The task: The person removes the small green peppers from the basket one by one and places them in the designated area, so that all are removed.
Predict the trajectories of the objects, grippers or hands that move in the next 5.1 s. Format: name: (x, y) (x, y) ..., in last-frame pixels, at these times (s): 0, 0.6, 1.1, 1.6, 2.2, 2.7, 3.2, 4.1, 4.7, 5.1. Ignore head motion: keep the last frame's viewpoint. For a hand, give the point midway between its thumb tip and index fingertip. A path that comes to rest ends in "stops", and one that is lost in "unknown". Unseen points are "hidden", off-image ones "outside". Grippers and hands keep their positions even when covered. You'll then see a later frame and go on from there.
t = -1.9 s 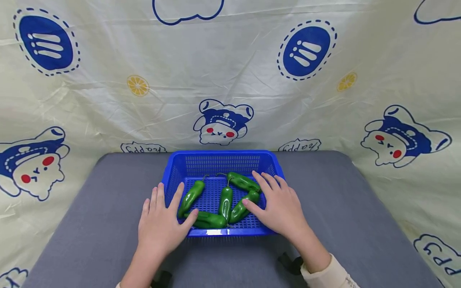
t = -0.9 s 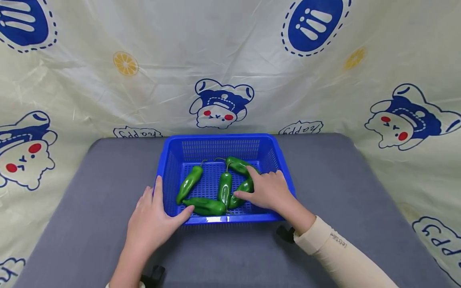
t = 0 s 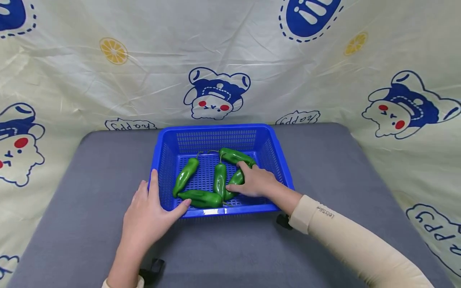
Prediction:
small green pepper: (235, 183) (236, 183) (239, 184) (238, 177) (251, 167) (273, 160) (295, 160) (309, 167) (305, 173) (302, 172)
right hand: (240, 174) (237, 178) (238, 179) (237, 171) (251, 159) (270, 151) (290, 148) (304, 157) (300, 165) (300, 163)

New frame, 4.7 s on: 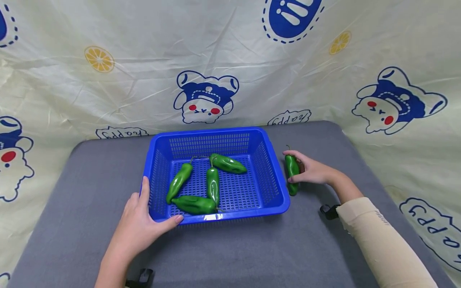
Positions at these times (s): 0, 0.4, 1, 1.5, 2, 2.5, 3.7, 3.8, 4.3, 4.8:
small green pepper: (292, 174) (289, 173) (282, 168) stops
small green pepper: (213, 186) (213, 186) (213, 186) (213, 186) (213, 186) (212, 184) (212, 178) (213, 175) (222, 160) (259, 151)
right hand: (293, 165) (293, 163) (276, 143) (241, 154) (223, 165) (214, 175) (213, 172) (213, 168) (223, 153) (260, 142)

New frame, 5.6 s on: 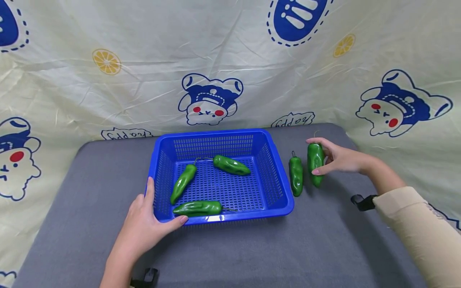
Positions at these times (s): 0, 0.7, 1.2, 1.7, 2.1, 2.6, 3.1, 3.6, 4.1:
small green pepper: (316, 164) (313, 173) (315, 176) (312, 172) stops
right hand: (316, 156) (314, 165) (318, 160) (285, 131) (244, 129) (214, 141) (198, 164) (192, 172) (187, 172)

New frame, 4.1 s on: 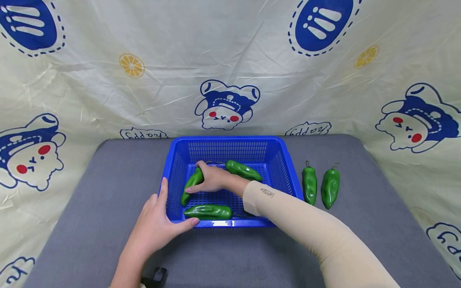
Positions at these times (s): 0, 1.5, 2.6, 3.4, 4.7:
small green pepper: (192, 185) (190, 185) (218, 157) (286, 161) (360, 201)
right hand: (200, 175) (196, 176) (223, 148) (284, 149) (353, 188)

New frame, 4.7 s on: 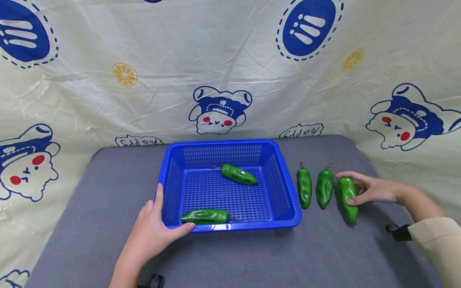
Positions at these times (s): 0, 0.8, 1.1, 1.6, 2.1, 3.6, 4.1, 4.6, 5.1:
small green pepper: (348, 199) (334, 194) stops
small green pepper: (206, 216) (206, 216) (206, 216) (206, 216) (206, 216) (204, 216) (209, 211) (210, 207) (212, 205)
right hand: (346, 188) (341, 170) (319, 154) (266, 148) (231, 167) (213, 215) (212, 211) (213, 204) (211, 204)

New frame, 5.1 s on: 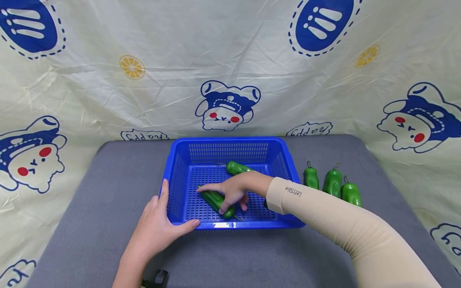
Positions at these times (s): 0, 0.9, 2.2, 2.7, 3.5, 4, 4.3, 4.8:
small green pepper: (217, 202) (219, 194) (328, 160) (374, 189) (374, 204) (371, 211) stops
right hand: (216, 201) (220, 198) (326, 160) (369, 184) (373, 189) (335, 157) (296, 146) (253, 158)

